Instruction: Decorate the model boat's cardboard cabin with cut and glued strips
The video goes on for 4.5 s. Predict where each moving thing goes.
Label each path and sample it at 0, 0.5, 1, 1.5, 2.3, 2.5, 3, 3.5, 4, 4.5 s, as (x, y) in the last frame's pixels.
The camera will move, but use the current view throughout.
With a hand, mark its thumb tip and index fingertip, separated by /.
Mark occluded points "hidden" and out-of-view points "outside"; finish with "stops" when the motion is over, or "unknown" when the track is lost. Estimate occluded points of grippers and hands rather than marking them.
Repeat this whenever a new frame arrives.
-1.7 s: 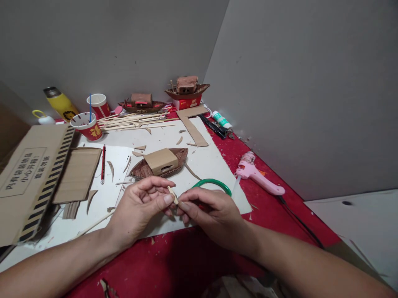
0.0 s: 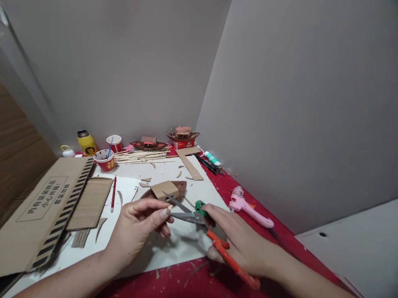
scissors with green and orange handles: (205, 223) (194, 216) (190, 218) (191, 223) (192, 230) (192, 230) (192, 231) (191, 231) (192, 231) (203, 223)
small pale wooden strip: (169, 208) (168, 203) (170, 205) (170, 209) (176, 219) (175, 218) (179, 224) (176, 221) (169, 212) (162, 202)
left hand: (169, 212)/(170, 209) (167, 209)/(168, 207) (170, 210)/(170, 209) (170, 212)/(170, 213) (179, 222)/(176, 227) (175, 222)/(173, 226) (182, 225)/(176, 233) (177, 227)/(174, 232) (182, 228)/(181, 236) (163, 199)/(160, 198)
right hand: (210, 248)/(201, 223) (190, 243)/(188, 205) (188, 247)/(188, 214) (187, 240)/(191, 223) (191, 241)/(191, 227) (196, 241)/(193, 231) (196, 243)/(185, 218) (197, 242)/(195, 233) (198, 237)/(205, 235) (209, 230)/(221, 231)

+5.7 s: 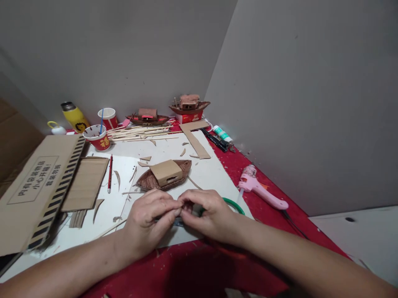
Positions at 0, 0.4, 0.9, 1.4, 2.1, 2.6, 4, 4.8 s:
small pale wooden strip: (180, 207) (184, 185) (176, 182) (173, 182) (173, 183) (177, 184) hidden hidden
model boat with plain cardboard cabin: (165, 175) (165, 175) (165, 175) (165, 175) (168, 174) (171, 174) (176, 173) (175, 172)
left hand: (177, 211)/(186, 206) (171, 207)/(173, 213) (165, 200)/(162, 208) (162, 196)/(158, 202) (168, 187)/(159, 187) (171, 182)/(165, 177) (175, 183)/(169, 168) (174, 181)/(169, 168)
right hand: (182, 209)/(180, 213) (188, 187)/(183, 186) (183, 188)/(177, 188) (180, 186)/(176, 187) (180, 185)/(176, 186) (186, 194)/(177, 187) (180, 188)/(178, 189) (183, 193)/(174, 183)

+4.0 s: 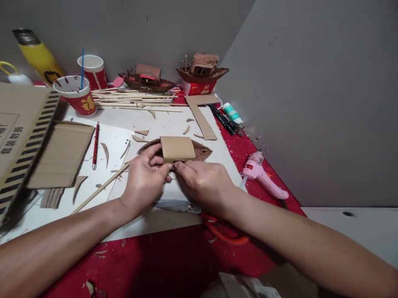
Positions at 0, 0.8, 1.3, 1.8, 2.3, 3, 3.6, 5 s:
left hand: (176, 163)/(169, 145) (176, 161)/(170, 145) (174, 160)/(170, 146) (172, 161)/(159, 133) (172, 163)/(161, 131) (172, 163)/(163, 132) (172, 163)/(165, 133) (171, 162)/(169, 137)
right hand: (180, 169)/(177, 170) (182, 175)/(173, 163) (180, 175)/(173, 163) (203, 178)/(194, 170) (178, 178)/(175, 180) (182, 164)/(179, 163) (181, 164)/(177, 164) (180, 165)/(175, 165)

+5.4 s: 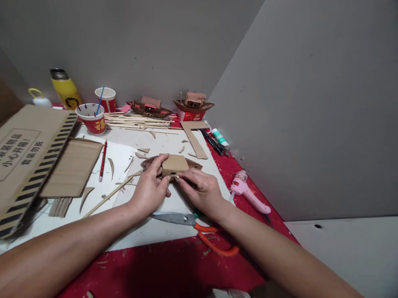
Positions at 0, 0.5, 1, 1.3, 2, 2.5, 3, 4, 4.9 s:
scissors with green and orange handles: (195, 221) (195, 221) (195, 221) (195, 221) (195, 221) (195, 221) (195, 221) (211, 232) (214, 224)
small pale wooden strip: (176, 176) (176, 177) (176, 177) (175, 177) (186, 177) (185, 187) (182, 195) (190, 196) (201, 213)
left hand: (171, 176)/(169, 156) (172, 177)/(170, 156) (172, 177)/(170, 157) (172, 178)/(170, 156) (171, 176)/(167, 156) (171, 185)/(169, 164) (181, 198)/(180, 189) (195, 204)/(188, 197) (203, 223)/(196, 218)
right hand: (179, 179)/(175, 180) (179, 179)/(174, 179) (178, 180)/(174, 179) (178, 180)/(174, 179) (188, 174)/(186, 180) (188, 186)/(183, 191) (186, 195)/(182, 202) (222, 241)/(226, 239) (205, 256)/(204, 213)

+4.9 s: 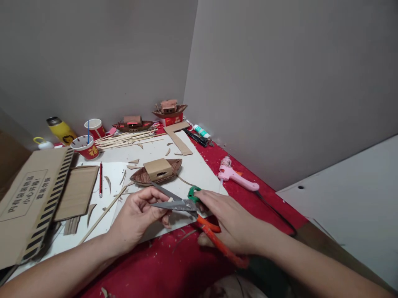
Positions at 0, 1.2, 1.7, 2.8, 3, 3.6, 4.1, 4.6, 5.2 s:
scissors with green and orange handles: (197, 209) (202, 226) (203, 229) (184, 229) (179, 225) (173, 225) stops
pink hot glue gun: (235, 175) (235, 175) (235, 175) (235, 175) (235, 175) (239, 165) (233, 173) (195, 177) (194, 177)
small pale wooden strip: (170, 200) (179, 218) (181, 225) (180, 242) (177, 227) (160, 189) (157, 188) (157, 181) (157, 181)
left hand: (169, 206)/(169, 205) (185, 228)/(177, 226) (188, 233)/(178, 234) (182, 245)/(180, 241) (175, 228)/(173, 227) (162, 190)/(160, 190) (158, 189)/(156, 187) (155, 183)/(155, 182) (155, 184)/(155, 183)
right hand: (193, 239)/(191, 203) (210, 242)/(204, 228) (208, 243)/(196, 214) (198, 242)/(199, 233) (207, 213)/(196, 202) (244, 176)/(237, 167) (223, 178)/(213, 183) (185, 185)/(172, 175) (183, 186)/(172, 177)

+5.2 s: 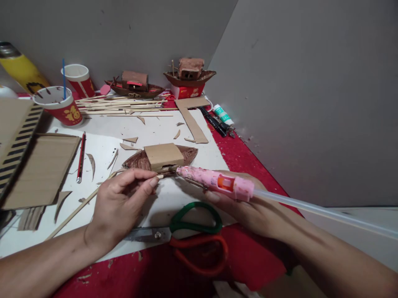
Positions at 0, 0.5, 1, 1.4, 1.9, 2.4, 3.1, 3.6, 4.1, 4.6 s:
pink hot glue gun: (221, 183) (217, 183) (255, 177) (237, 168) (230, 161) stops
small pale wooden strip: (159, 176) (160, 177) (165, 179) (179, 187) (189, 184) (201, 181) (171, 169) (166, 170) (163, 171) (162, 173)
left hand: (155, 181)/(155, 178) (156, 179)/(155, 178) (156, 196)/(166, 189) (165, 212)/(190, 197) (196, 217)/(195, 237) (145, 180)/(142, 177) (157, 175)/(159, 160) (161, 175)/(166, 158) stops
right hand: (201, 193)/(181, 173) (199, 193)/(181, 174) (233, 182)/(226, 175) (237, 175)/(241, 166) (201, 219)/(184, 206) (207, 181)/(201, 180) (175, 169)/(173, 172) (172, 170)/(170, 171) (171, 172)/(168, 174) (170, 173)/(167, 176)

